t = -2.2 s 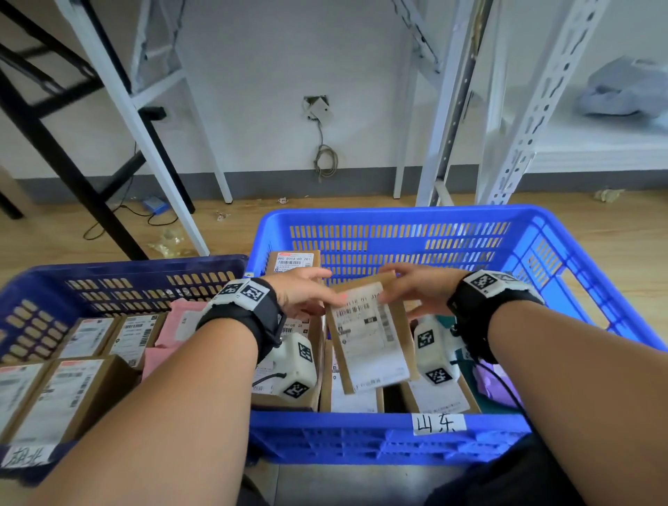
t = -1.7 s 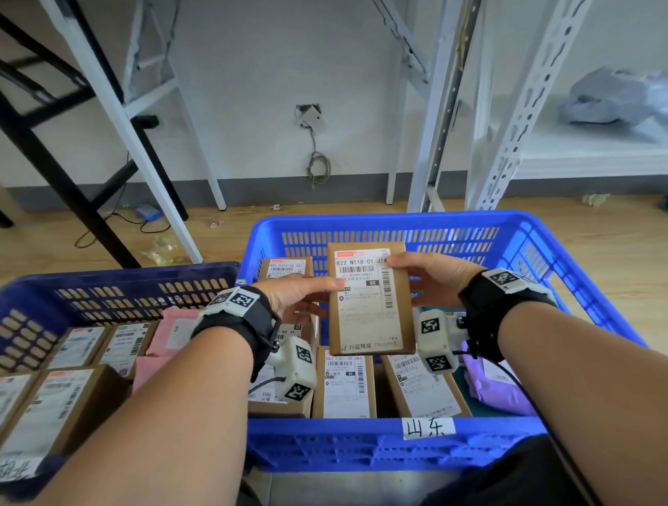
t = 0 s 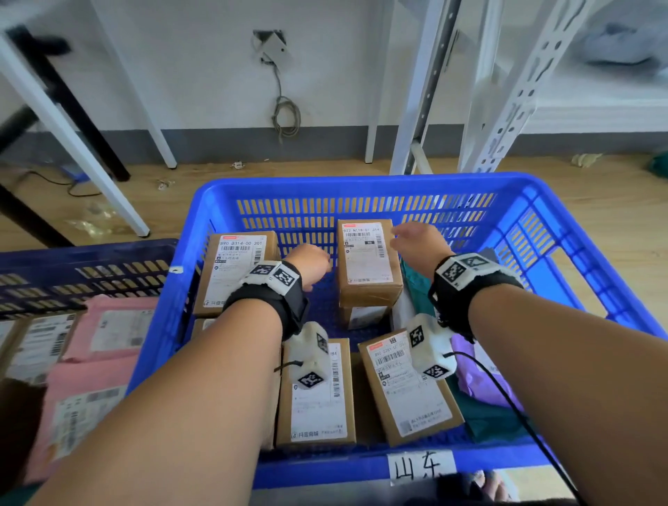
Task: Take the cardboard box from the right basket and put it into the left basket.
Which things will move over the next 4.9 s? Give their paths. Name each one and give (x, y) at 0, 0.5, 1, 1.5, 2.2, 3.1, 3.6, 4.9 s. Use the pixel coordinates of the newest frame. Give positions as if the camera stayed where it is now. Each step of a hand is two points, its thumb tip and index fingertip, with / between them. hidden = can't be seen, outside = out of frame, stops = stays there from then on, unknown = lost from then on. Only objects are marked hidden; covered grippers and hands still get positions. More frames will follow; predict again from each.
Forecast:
cardboard box with red-marked label: (317, 394) (317, 394) (317, 394) (321, 388) (351, 317) (318, 253) (307, 242) (300, 271)
left hand: (328, 263)/(330, 259) (297, 289)/(306, 288) (292, 303)/(300, 302) (304, 301)/(317, 294) (328, 274)/(325, 278) (295, 231)/(297, 236) (285, 238)/(294, 234) (293, 312)/(290, 312)
right hand: (395, 240)/(390, 232) (324, 327)/(329, 329) (317, 372)/(321, 338) (331, 370)/(326, 322) (367, 266)/(364, 226) (340, 213)/(341, 227) (334, 230)/(335, 231) (316, 350)/(315, 344)

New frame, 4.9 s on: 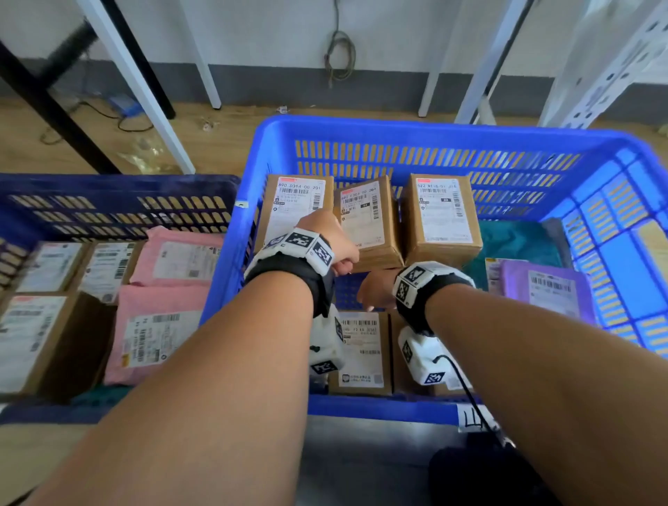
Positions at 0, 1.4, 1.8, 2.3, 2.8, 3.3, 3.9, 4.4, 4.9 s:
cardboard box with white label: (361, 352) (420, 305) (444, 278) (456, 233) (469, 240) (548, 298) (530, 285) stops
cardboard box with QR-code label: (308, 348) (308, 348) (308, 348) (308, 348) (308, 348) (308, 348) (308, 348) (308, 348) (302, 332)
left hand: (351, 260)/(347, 259) (372, 277)/(376, 233) (400, 254)/(395, 250) (406, 212)/(395, 222) (414, 217)/(401, 231) (465, 275)/(456, 281) (378, 253)/(398, 267) (267, 237)/(262, 243) (285, 280)/(270, 276)
right hand: (366, 301)/(362, 296) (428, 283)/(420, 238) (453, 218)/(445, 191) (459, 175)/(450, 192) (465, 177)/(454, 195) (521, 237)/(527, 253) (476, 235)/(464, 238) (325, 272)/(343, 284) (327, 286)/(332, 291)

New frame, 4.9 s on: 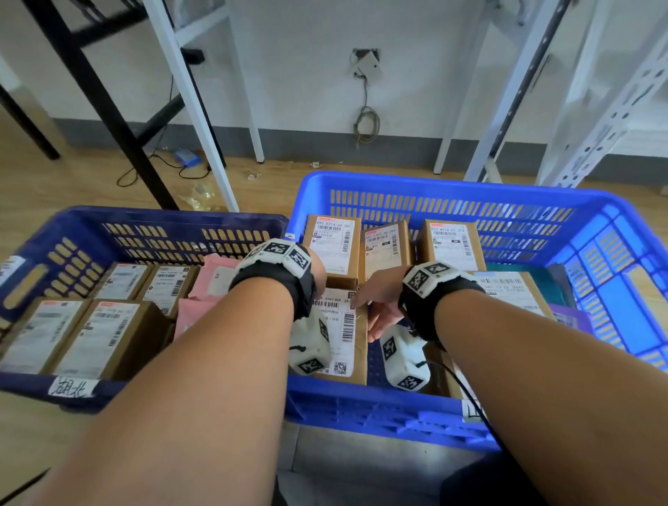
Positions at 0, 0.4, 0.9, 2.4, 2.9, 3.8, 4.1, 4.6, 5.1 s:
cardboard box with QR-code label: (336, 334) (399, 323) (483, 267) (296, 211) (114, 190) (82, 253) (95, 261) (102, 267) (102, 267)
left hand: (320, 297)/(309, 292) (383, 299)/(343, 287) (434, 234)/(428, 233) (287, 221)/(290, 227) (101, 195)/(107, 203) (55, 269)/(64, 269) (65, 279)/(69, 278) (79, 277)/(72, 268) (178, 215)/(171, 208)
right hand: (354, 304)/(357, 311) (403, 273)/(404, 277) (495, 241)/(482, 240) (327, 184)/(328, 200) (157, 185)/(163, 200) (107, 247)/(114, 257) (104, 259)/(105, 270) (128, 253)/(132, 257) (245, 208)/(241, 200)

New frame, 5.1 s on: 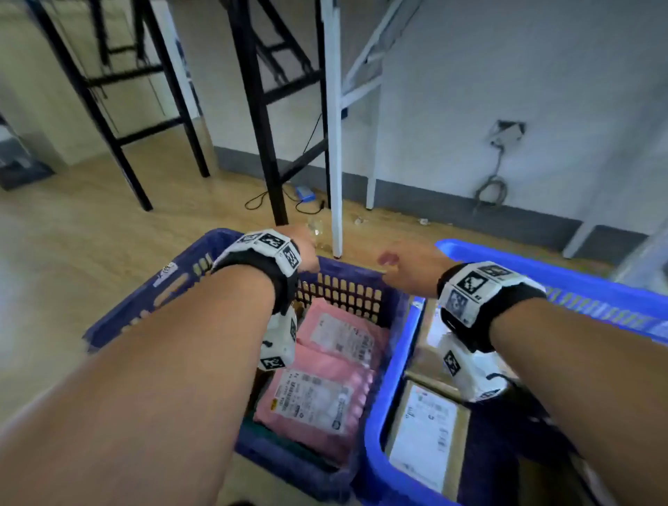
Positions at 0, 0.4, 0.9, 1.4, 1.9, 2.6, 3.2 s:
cardboard box with red-marked label: (433, 344) (433, 344) (460, 333) (494, 329) (545, 329) (541, 340) (500, 333)
left hand: (318, 266)/(311, 255) (445, 317)/(434, 303) (452, 322)/(441, 295) (490, 333)/(471, 328) (521, 331)/(510, 335) (514, 330)/(500, 330) (463, 316)/(459, 324)
right hand: (384, 274)/(377, 262) (524, 348)/(517, 332) (486, 342)/(489, 366) (525, 330)/(525, 345) (601, 331)/(587, 355) (585, 331)/(565, 334) (538, 324)/(522, 325)

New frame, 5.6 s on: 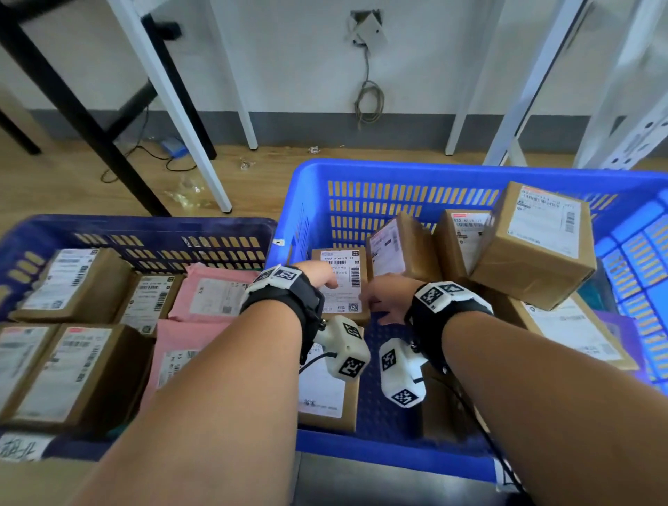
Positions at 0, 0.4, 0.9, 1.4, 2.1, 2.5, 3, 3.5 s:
cardboard box with QR-code label: (341, 283) (361, 277) (374, 243) (383, 237) (305, 210) (149, 215) (104, 273) (118, 279)
left hand: (333, 284)/(320, 285) (339, 279)/(339, 282) (357, 245)/(347, 254) (356, 242)/(352, 242) (271, 208)/(281, 230) (114, 212)/(120, 217) (75, 276)/(81, 270) (88, 284)/(85, 273)
right hand: (359, 298)/(355, 294) (381, 278)/(380, 279) (395, 239)/(402, 246) (409, 224)/(401, 234) (336, 191)/(336, 208) (161, 190)/(190, 218) (114, 265)/(129, 275) (144, 273)/(145, 287)

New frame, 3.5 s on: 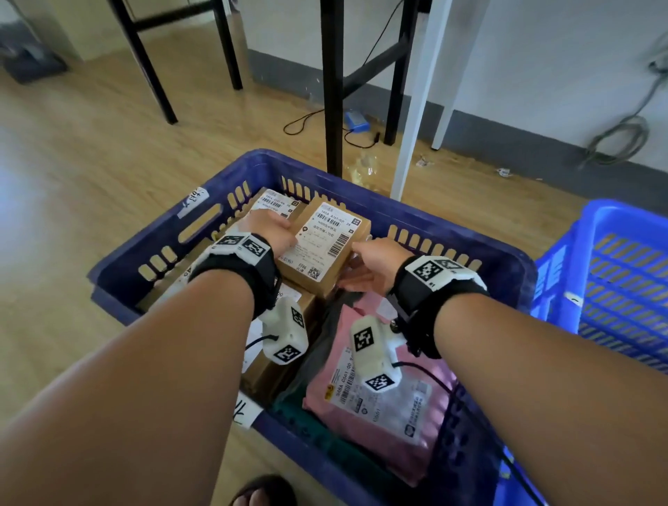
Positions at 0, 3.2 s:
left hand: (296, 237)/(293, 224) (571, 366)/(542, 359)
right hand: (348, 249)/(342, 263) (614, 384)/(603, 387)

